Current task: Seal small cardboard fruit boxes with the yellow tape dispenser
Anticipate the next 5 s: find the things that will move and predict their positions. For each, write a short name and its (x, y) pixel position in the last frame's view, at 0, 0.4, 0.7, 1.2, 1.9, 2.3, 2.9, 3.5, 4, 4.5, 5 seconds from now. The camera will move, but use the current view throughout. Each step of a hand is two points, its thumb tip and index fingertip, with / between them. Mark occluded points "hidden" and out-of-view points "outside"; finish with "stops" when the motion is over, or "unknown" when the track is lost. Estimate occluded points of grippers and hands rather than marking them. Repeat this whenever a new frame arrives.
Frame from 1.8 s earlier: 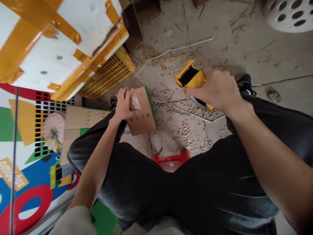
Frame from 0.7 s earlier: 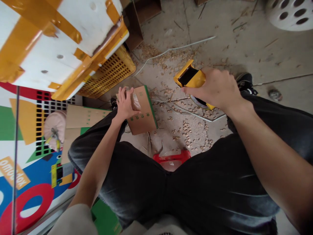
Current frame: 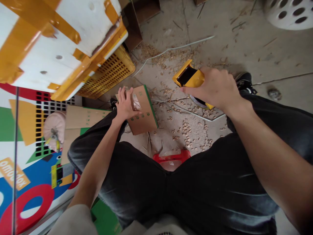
left hand: (143, 113)/(133, 89) (138, 108)/(133, 89) (139, 108)/(135, 89) (143, 116)/(136, 89) (137, 109)/(135, 89) (137, 109)/(135, 89) (138, 110)/(136, 89) (139, 110)/(136, 90) (140, 109)/(138, 89) (144, 111)/(141, 88) (142, 108)/(139, 88)

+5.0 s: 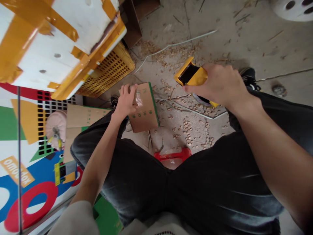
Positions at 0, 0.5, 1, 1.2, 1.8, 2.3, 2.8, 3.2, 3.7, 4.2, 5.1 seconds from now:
left hand: (142, 107)/(138, 86) (139, 106)/(138, 86) (144, 112)/(137, 84) (145, 114)/(138, 83) (145, 112)/(138, 84) (145, 113)/(139, 83) (145, 110)/(139, 84) (145, 115)/(138, 84) (148, 113)/(140, 84) (148, 113)/(139, 84) (148, 111)/(141, 84)

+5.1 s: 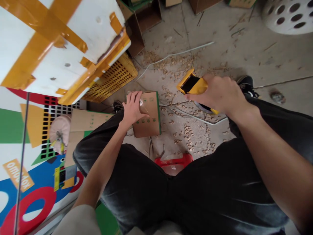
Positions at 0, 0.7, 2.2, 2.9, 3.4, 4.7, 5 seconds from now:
left hand: (149, 116)/(143, 91) (139, 105)/(141, 95) (137, 105)/(139, 97) (137, 104)/(139, 96) (140, 108)/(139, 95) stops

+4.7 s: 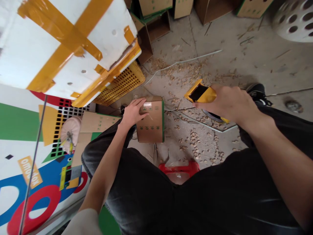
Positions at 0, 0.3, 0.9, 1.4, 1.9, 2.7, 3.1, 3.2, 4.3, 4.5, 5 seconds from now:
left hand: (147, 113)/(147, 100) (147, 112)/(148, 100) (147, 111)/(148, 100) (151, 116)/(149, 98) (147, 111)/(149, 98) (150, 115)/(149, 98) (153, 117)/(149, 98) (153, 118)/(148, 98) (151, 116)/(149, 98) (152, 118)/(148, 99) (145, 108)/(148, 100)

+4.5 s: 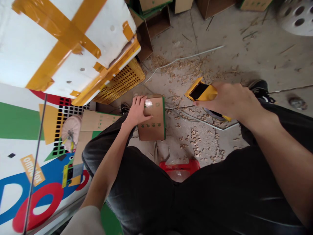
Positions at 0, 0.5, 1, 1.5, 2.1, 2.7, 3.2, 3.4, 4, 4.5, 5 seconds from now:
left hand: (152, 116)/(148, 97) (146, 106)/(148, 97) (150, 108)/(151, 98) (150, 110)/(151, 97) (152, 111)/(150, 97) (153, 111)/(151, 98) (154, 112)/(151, 98) (155, 112)/(151, 98) (156, 113)/(151, 98) (151, 111)/(151, 98) (155, 115)/(154, 103)

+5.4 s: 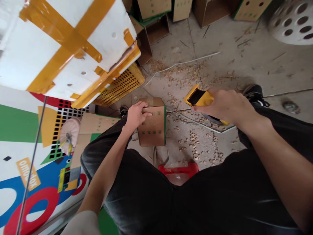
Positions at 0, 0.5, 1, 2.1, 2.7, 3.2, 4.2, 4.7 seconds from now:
small brown cardboard box with green edge: (151, 122) (151, 122) (157, 122) (155, 122) (153, 123) (151, 123) (149, 129) (146, 130)
left hand: (152, 112)/(148, 108) (147, 107)/(149, 107) (149, 107)/(150, 103) (147, 107)/(149, 102) (153, 111)/(150, 104) (153, 115)/(149, 105) (148, 135)/(145, 117) (142, 140)/(142, 122)

